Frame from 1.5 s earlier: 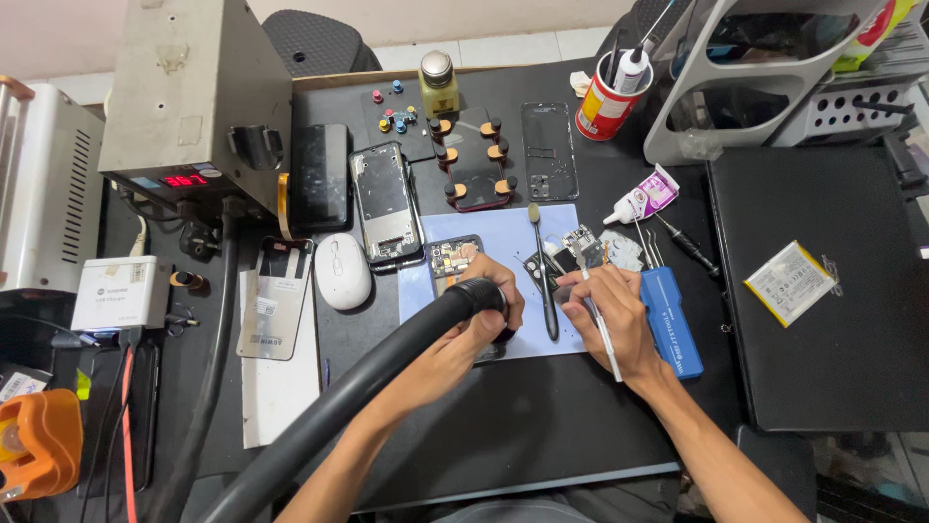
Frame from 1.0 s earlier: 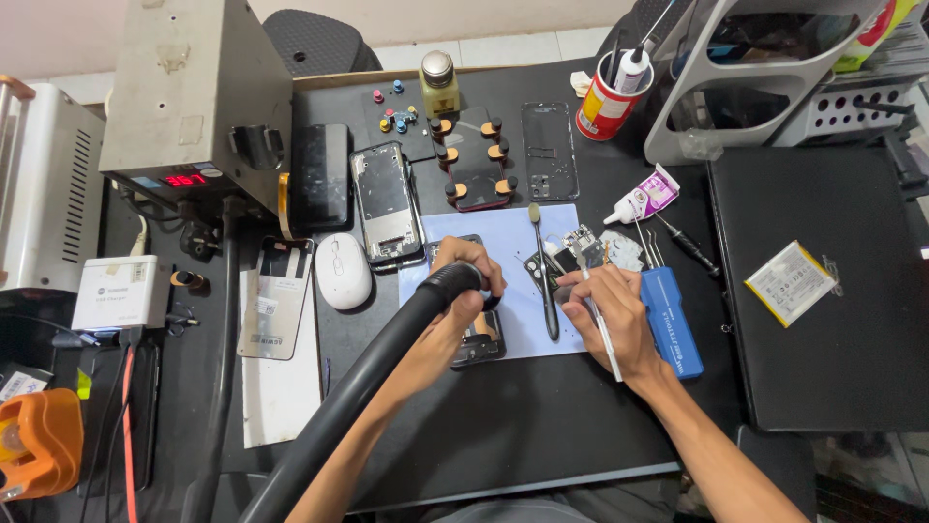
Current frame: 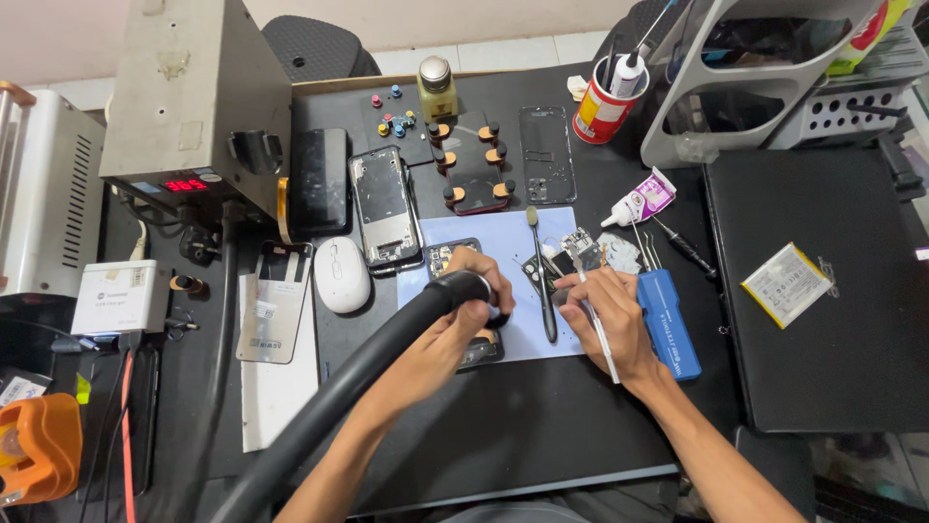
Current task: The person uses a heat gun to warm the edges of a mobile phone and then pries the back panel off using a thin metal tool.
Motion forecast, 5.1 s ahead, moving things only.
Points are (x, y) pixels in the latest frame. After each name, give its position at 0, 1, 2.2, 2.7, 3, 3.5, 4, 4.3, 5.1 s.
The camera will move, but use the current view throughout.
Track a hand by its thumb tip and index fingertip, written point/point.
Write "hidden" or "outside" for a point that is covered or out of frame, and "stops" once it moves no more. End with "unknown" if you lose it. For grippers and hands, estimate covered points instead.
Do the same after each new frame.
black hot air gun: (464, 289) (480, 298) (217, 138) (239, 135) (256, 139) stops
thin metal pry tool: (597, 323) (600, 323) (582, 321) (583, 324) (579, 328) (568, 347) (558, 347) (571, 357) (596, 382)
opened phone with orange flex cable: (466, 311) (466, 311) (466, 311) (466, 311) (466, 311) (466, 311) (466, 311) (466, 311) (456, 270)
left hand: (484, 305)/(499, 295) (504, 310)/(512, 308) (215, 182)/(195, 154) (242, 230)/(235, 199) (244, 264)/(314, 213) (284, 258)/(297, 214) (252, 250)/(328, 227) (399, 222)/(407, 216) (446, 349)/(491, 285)
right hand: (558, 305)/(577, 305) (560, 304)/(579, 306) (547, 306)/(563, 311) (548, 310)/(562, 312) (545, 315)/(558, 320) (528, 334)/(546, 331) (524, 337)/(539, 329) (543, 337)/(542, 328) (567, 358)/(566, 348)

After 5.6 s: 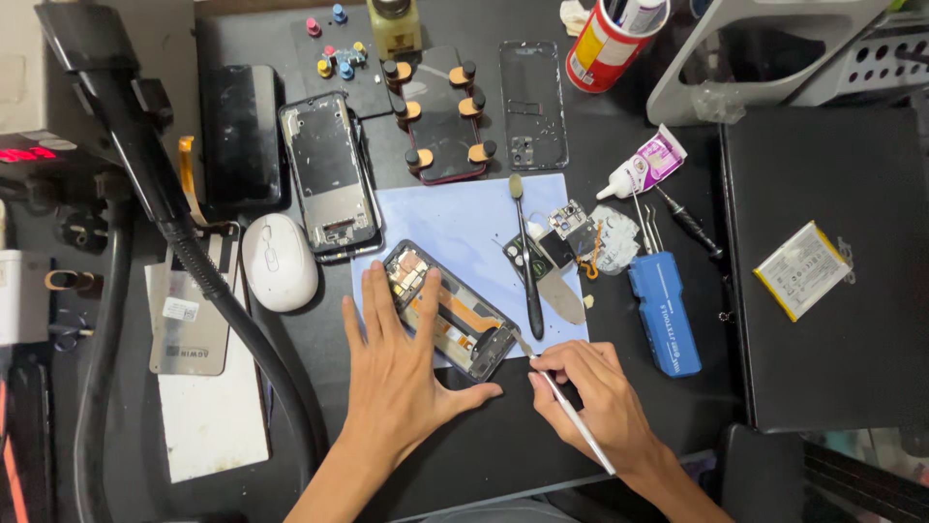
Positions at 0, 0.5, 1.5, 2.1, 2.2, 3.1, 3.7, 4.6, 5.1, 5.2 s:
thin metal pry tool: (568, 408) (570, 411) (565, 409) (571, 408) (569, 406) (567, 411) (560, 405) (560, 423) (570, 428) (578, 447)
right hand: (533, 386)/(540, 366) (536, 385)/(543, 371) (532, 382)/(539, 370) (537, 385)/(540, 372) (535, 384)/(541, 371) (534, 386)/(538, 370) (529, 377)/(534, 365) (530, 398)/(536, 378) (535, 396)/(542, 381) (544, 415)/(557, 410)

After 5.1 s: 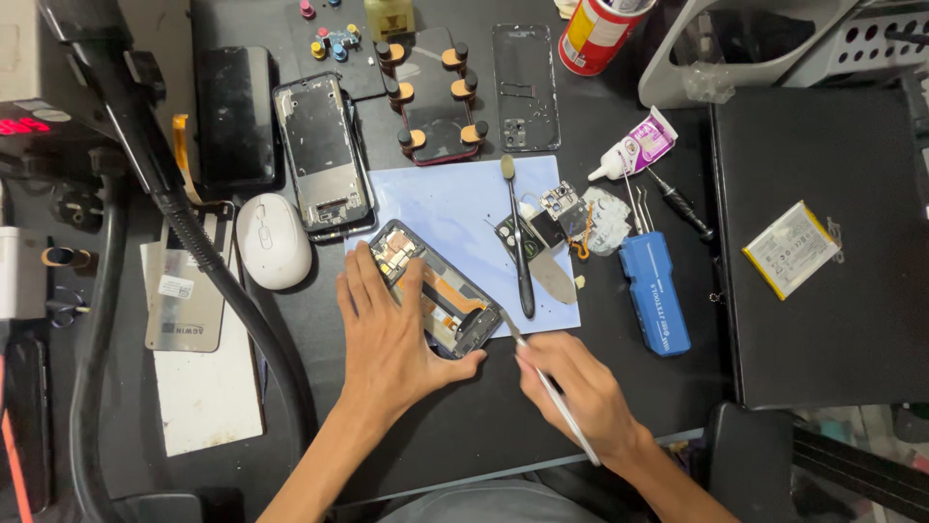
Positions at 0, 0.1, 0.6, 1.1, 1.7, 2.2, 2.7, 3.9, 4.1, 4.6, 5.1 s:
thin metal pry tool: (556, 397) (564, 413) (565, 432) (556, 392) (557, 390) (535, 400) (533, 396) stops
right hand: (523, 367)/(530, 351) (531, 384)/(543, 377) (533, 389)/(538, 384) (522, 371)/(524, 354) (524, 359)/(532, 342) (507, 369)/(521, 356) (504, 360)/(520, 352) (506, 354)/(521, 347) stops

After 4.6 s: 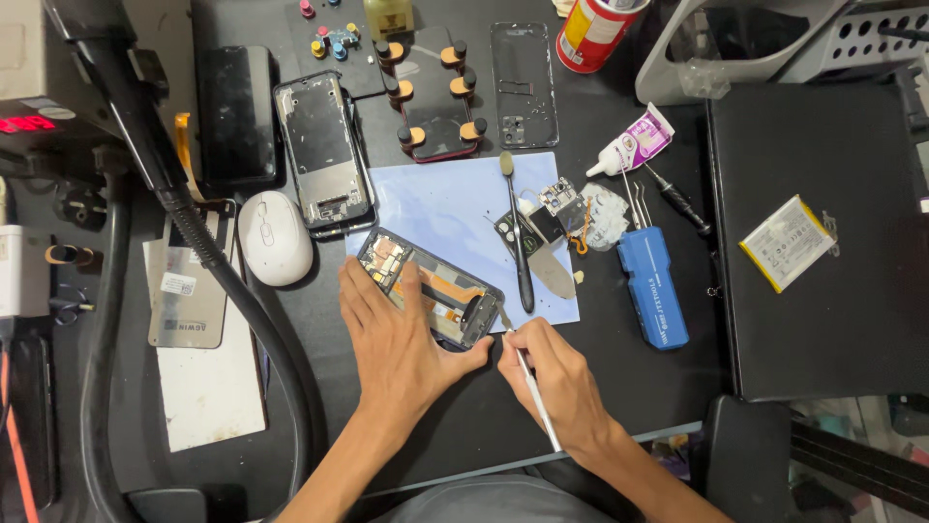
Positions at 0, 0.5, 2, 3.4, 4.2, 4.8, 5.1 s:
thin metal pry tool: (533, 386) (533, 385) (547, 388) (559, 370) (554, 381) stops
left hand: (487, 344)/(403, 263) (487, 341)/(401, 266) (469, 364)/(413, 260) stops
right hand: (506, 351)/(519, 342) (504, 345)/(519, 338) (516, 368)/(526, 356) (523, 358)/(530, 343) (516, 355)/(527, 347) (515, 353)/(526, 342) (510, 348)/(527, 341)

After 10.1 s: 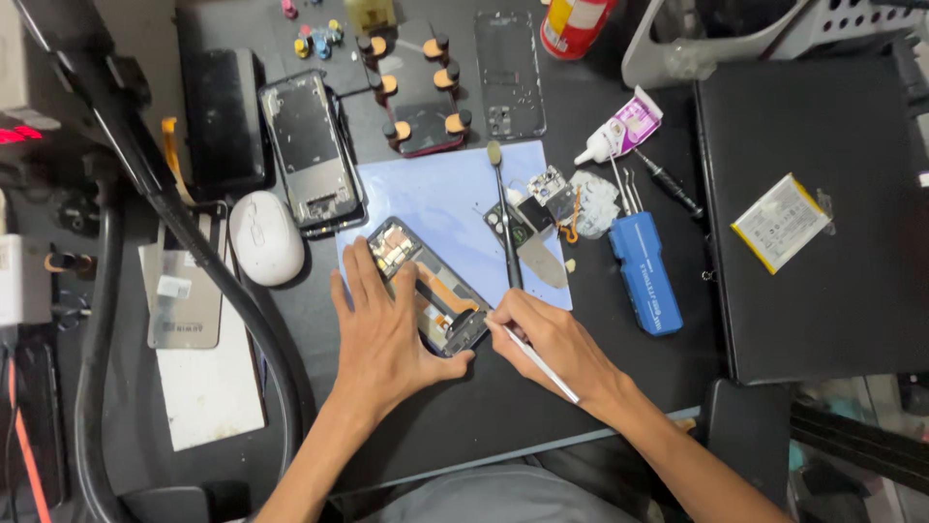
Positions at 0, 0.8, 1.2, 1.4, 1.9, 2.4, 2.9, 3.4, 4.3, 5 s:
thin metal pry tool: (533, 356) (541, 369) (547, 373) (550, 374) (540, 372) (535, 373) (536, 372) (568, 354) (563, 417) (546, 365)
opened phone with orange flex cable: (427, 288) (426, 288) (428, 288) (427, 288) (436, 297) (439, 300) (439, 298) (440, 297) (455, 351) (440, 296)
left hand: (465, 360)/(409, 268) (466, 359)/(406, 269) (466, 359)/(408, 268) (465, 361)/(407, 271) (470, 377)/(422, 280) (468, 373)/(425, 281) (472, 373)/(424, 280) (475, 369)/(421, 280) (519, 444)/(417, 339) (474, 370)/(416, 275)
right hand: (495, 332)/(507, 322) (508, 350)/(517, 339) (511, 350)/(523, 343) (511, 353)/(525, 346) (502, 348)/(513, 337) (501, 346)/(508, 335) (501, 346)/(509, 335) (527, 319)/(520, 300) (505, 428)/(525, 391) (513, 346)/(519, 326)

